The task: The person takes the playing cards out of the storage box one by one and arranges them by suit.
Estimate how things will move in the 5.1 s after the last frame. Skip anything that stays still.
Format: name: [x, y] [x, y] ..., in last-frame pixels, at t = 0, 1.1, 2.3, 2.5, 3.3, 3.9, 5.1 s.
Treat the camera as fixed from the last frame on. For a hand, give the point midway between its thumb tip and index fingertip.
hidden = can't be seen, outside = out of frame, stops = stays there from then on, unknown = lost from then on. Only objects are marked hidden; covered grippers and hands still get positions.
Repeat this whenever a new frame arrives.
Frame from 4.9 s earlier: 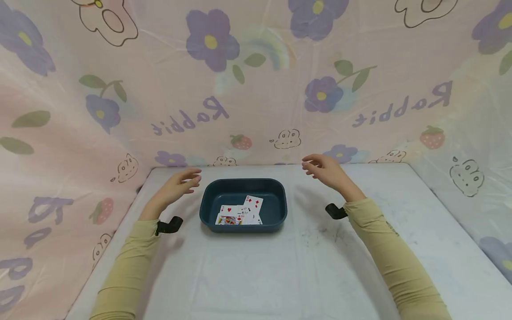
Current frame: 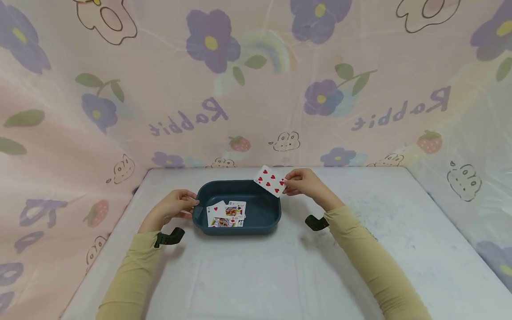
six of hearts playing card: [270, 181] [295, 181] [289, 186] stops
right hand: [287, 183] [308, 189] [304, 189] [304, 188] [247, 180] [235, 198] [250, 196]

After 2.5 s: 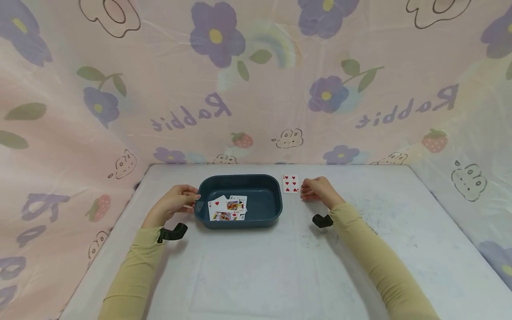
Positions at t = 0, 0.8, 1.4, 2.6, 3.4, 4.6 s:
black-suit face playing card: [236, 204] [236, 204] [234, 208] [241, 201] [250, 183] [310, 177]
right hand: [306, 186] [250, 178] [238, 195] [252, 194] [266, 184] [323, 187]

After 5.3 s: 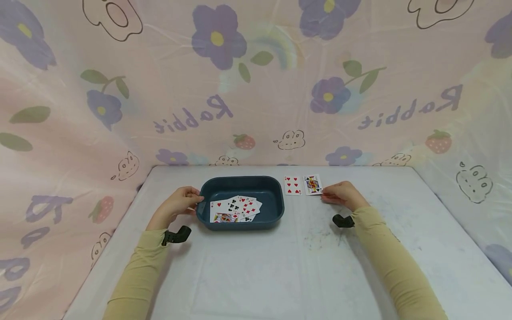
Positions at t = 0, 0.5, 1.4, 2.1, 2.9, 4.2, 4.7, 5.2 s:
right hand: [326, 193] [325, 193] [324, 188] [323, 188] [319, 190] [250, 182] [246, 189] [242, 195]

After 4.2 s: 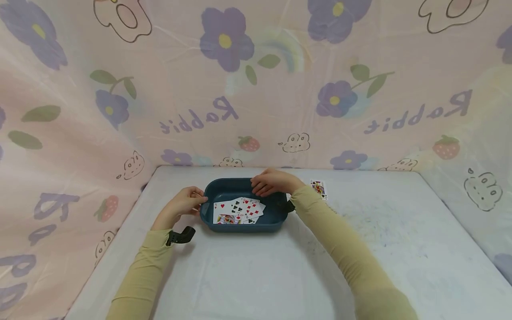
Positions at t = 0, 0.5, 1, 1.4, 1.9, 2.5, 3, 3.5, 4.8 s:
ten of diamonds playing card: [254, 210] [253, 211] [248, 210] [249, 209] [252, 202] [260, 197] [261, 192] [279, 182] [344, 191]
right hand: [254, 184] [250, 190] [246, 197] [251, 201] [260, 194] [270, 187] [271, 181] [293, 184] [358, 198]

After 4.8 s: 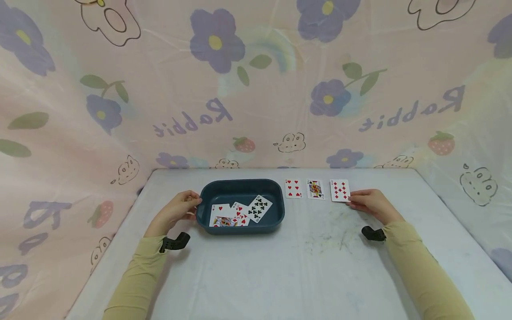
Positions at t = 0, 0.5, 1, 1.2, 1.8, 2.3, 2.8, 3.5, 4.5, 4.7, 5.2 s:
right hand: [354, 197] [353, 195] [353, 196] [352, 196] [353, 194] [342, 176] [279, 167] [247, 185] [250, 194] [249, 195] [252, 203]

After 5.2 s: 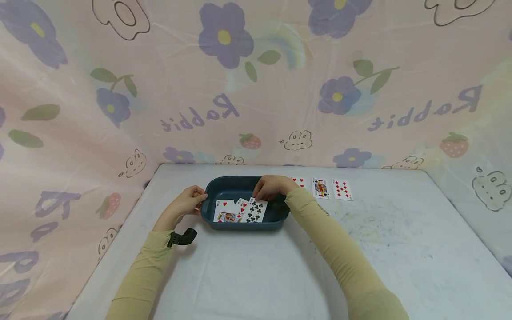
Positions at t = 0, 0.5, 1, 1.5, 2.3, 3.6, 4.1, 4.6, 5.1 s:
ten of clubs playing card: [256, 211] [256, 200] [271, 188] [300, 193] [367, 188] [364, 190] [365, 190] [364, 192] hidden
right hand: [257, 200] [263, 190] [284, 185] [317, 196] [381, 201] [380, 197] [383, 198] [384, 196] [344, 176]

